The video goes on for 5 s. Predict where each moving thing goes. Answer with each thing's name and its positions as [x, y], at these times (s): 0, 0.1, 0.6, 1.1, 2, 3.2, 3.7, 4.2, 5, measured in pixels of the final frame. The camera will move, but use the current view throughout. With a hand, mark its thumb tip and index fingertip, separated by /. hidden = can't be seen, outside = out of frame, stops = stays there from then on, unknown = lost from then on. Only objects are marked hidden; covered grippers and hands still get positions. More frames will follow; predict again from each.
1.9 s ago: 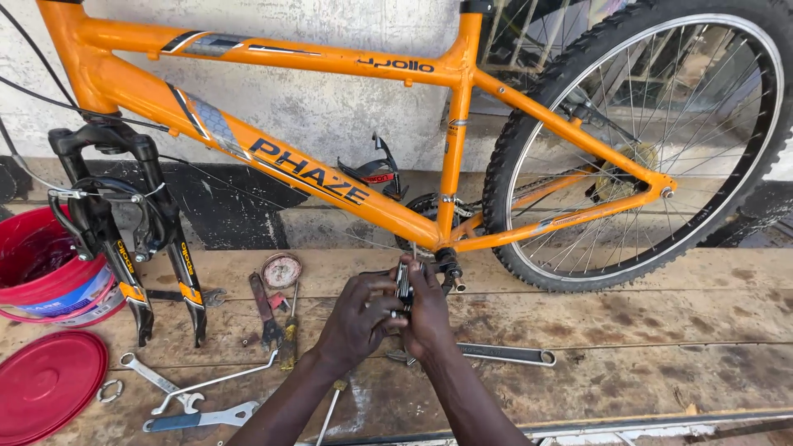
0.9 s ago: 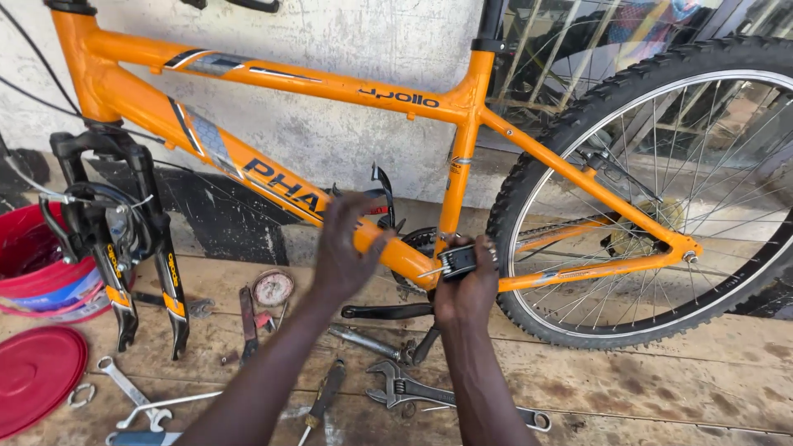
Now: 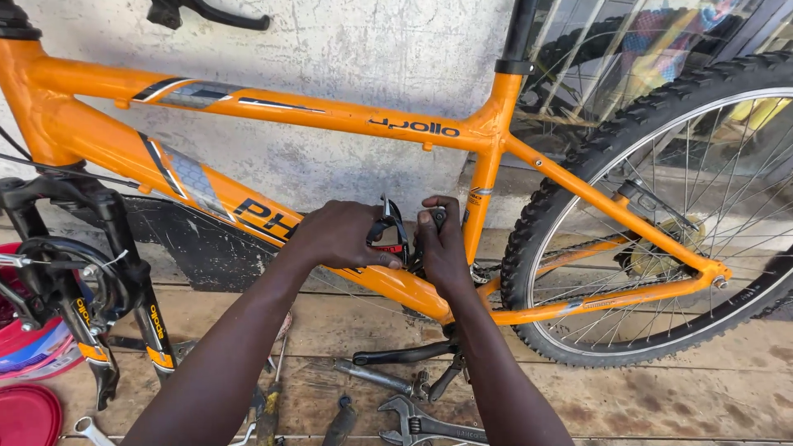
folding hex key multi-tool: [430, 227] [431, 222] [437, 216] [441, 219] [458, 292] [442, 363] [435, 362] [430, 366] [414, 354]
left hand: [403, 270]/[380, 229] [400, 269]/[380, 232] [385, 267]/[379, 228] [407, 258]/[388, 229] [431, 282]/[435, 289] [438, 383]/[435, 352] [438, 393]/[427, 366] [409, 359]/[427, 357] [416, 373]/[412, 328]
right hand: [427, 213]/[424, 207] [428, 205]/[423, 204] [442, 203]/[435, 200] [441, 210]/[440, 207] [493, 281]/[451, 282] [463, 352]/[433, 348] [454, 355]/[425, 344] [448, 350]/[422, 358] [435, 352]/[417, 329]

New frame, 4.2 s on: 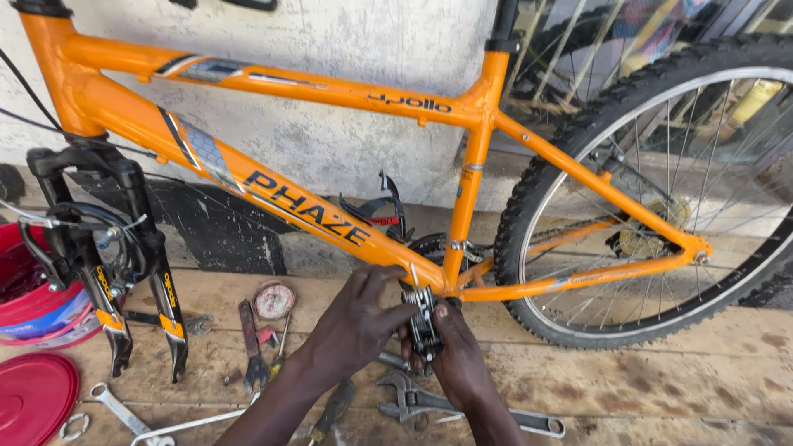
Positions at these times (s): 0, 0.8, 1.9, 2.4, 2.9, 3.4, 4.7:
folding hex key multi-tool: [421, 318] [408, 311] [411, 326] [420, 318] [425, 319] [409, 326] [476, 226]
left hand: [402, 310]/[418, 308] [409, 327]/[406, 286] [404, 274]/[403, 284] [404, 294]/[400, 296] [408, 306]/[400, 315] [401, 295]/[398, 311] [402, 236]/[380, 199]
right hand: [439, 305]/[414, 314] [427, 308]/[412, 291] [426, 316]/[408, 301] [415, 299]/[416, 296] [415, 298]/[425, 296] [391, 337]/[395, 311] [465, 220]/[474, 218]

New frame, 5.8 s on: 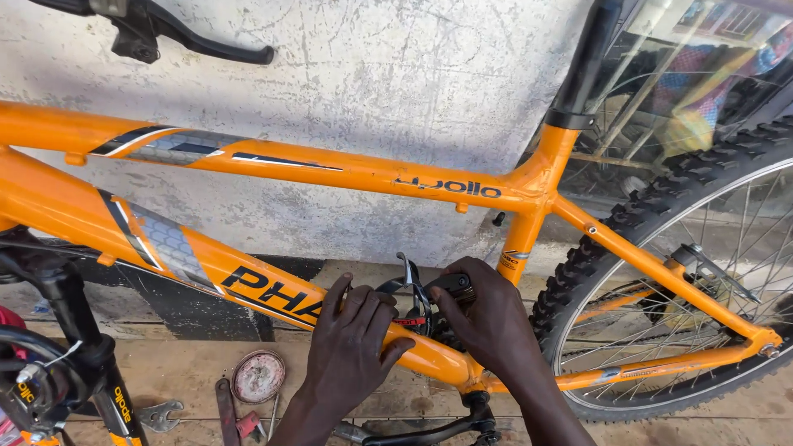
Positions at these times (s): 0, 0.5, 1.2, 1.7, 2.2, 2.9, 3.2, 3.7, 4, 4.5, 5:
folding hex key multi-tool: [451, 287] [445, 295] [449, 292] [423, 297] [464, 309] [495, 345] [492, 331] [459, 285] [456, 280] [457, 279] [450, 282]
left hand: [416, 332]/[390, 319] [413, 328]/[388, 312] [412, 336]/[389, 311] [410, 340]/[387, 316] [429, 345]/[425, 299] [477, 372]/[470, 366] [469, 361]/[443, 367] [382, 288]/[352, 302] [384, 284]/[354, 303] [383, 282]/[353, 301] [379, 279]/[353, 297]
right hand: [435, 290]/[445, 285] [429, 290]/[450, 278] [437, 271]/[461, 274] [421, 285]/[433, 287] [456, 297]/[483, 270] [491, 352]/[526, 319] [509, 311]/[520, 310] [454, 273]/[456, 261] [452, 269]/[452, 255] [451, 270]/[450, 258] [446, 280]/[454, 260]

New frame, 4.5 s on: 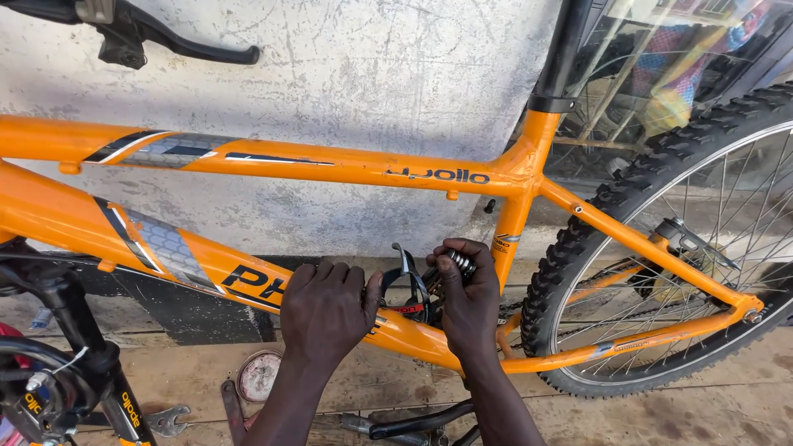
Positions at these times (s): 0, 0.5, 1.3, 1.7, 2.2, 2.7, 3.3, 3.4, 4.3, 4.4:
folding hex key multi-tool: [454, 266] [448, 269] [440, 279] [433, 271] [447, 260] [458, 268] [461, 253] [460, 249] [458, 265] [459, 265]
left hand: [382, 273]/[354, 294] [378, 271]/[354, 290] [377, 274]/[353, 292] [378, 275]/[355, 293] [377, 273]/[356, 292] [378, 274]/[354, 294] [377, 271]/[367, 263] [390, 290]/[388, 278] [410, 326]/[401, 306] [410, 325]/[400, 307]
right hand: [448, 258]/[446, 246] [443, 268]/[450, 248] [451, 263]/[436, 244] [451, 247]/[432, 238] [432, 240]/[441, 247] [439, 252]/[454, 262] [448, 236]/[440, 239] [449, 231]/[440, 235] [442, 245]/[447, 249] [443, 246]/[447, 250]

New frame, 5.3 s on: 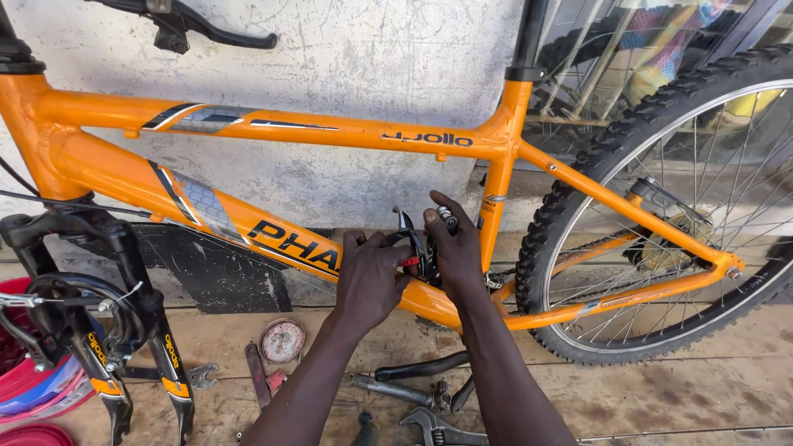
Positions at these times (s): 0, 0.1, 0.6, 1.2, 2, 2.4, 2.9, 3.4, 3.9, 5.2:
folding hex key multi-tool: [442, 223] [440, 223] [441, 240] [447, 227] [435, 239] [430, 227] [430, 241] [430, 234] [449, 233] [446, 229]
left hand: [409, 280]/[410, 274] [413, 279]/[412, 268] [422, 283]/[416, 251] [435, 234]/[438, 233] [431, 211]/[434, 220] [421, 209]/[438, 205] [425, 213]/[435, 207] [426, 199]/[438, 189] [452, 236]/[464, 238] [443, 209]/[438, 223]
right hand: [431, 209]/[434, 192] [429, 215]/[436, 193] [460, 199]/[431, 228] [441, 198]/[440, 208] [454, 170]/[428, 181] [447, 224]/[428, 218] [454, 214]/[425, 229] [421, 227]/[423, 223] [456, 225]/[434, 211] [445, 224]/[437, 221]

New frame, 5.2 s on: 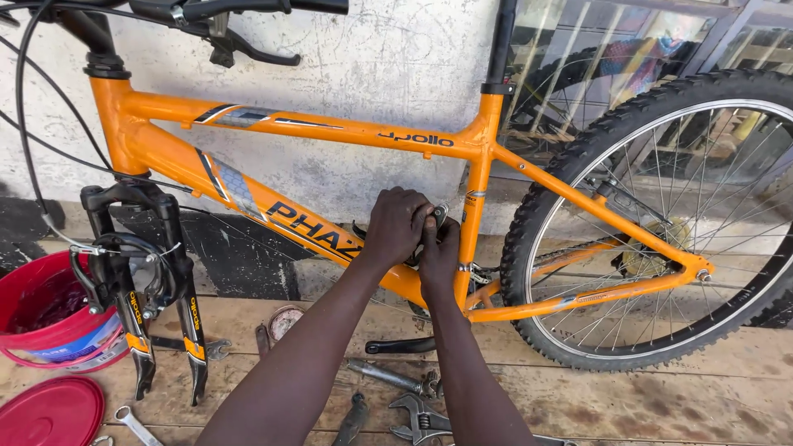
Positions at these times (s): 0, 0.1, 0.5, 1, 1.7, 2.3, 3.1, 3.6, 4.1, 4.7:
folding hex key multi-tool: [436, 222] [433, 219] [427, 227] [430, 222] [428, 216] [426, 225] [424, 219] [418, 227] [425, 220] [425, 225]
left hand: [432, 201]/[429, 215] [428, 198]/[429, 210] [422, 207]/[426, 203] [417, 201]/[425, 208] [420, 205]/[420, 212] [417, 204]/[416, 211] [396, 235]/[391, 225] [382, 262]/[370, 233] stops
right hand: [436, 218]/[431, 218] [430, 216]/[428, 214] [444, 213]/[428, 211] [421, 215]/[431, 211] [425, 206]/[428, 209] [441, 224]/[449, 224] [426, 220]/[422, 215] [448, 217]/[427, 207] [447, 203]/[415, 203] [445, 200]/[412, 204]

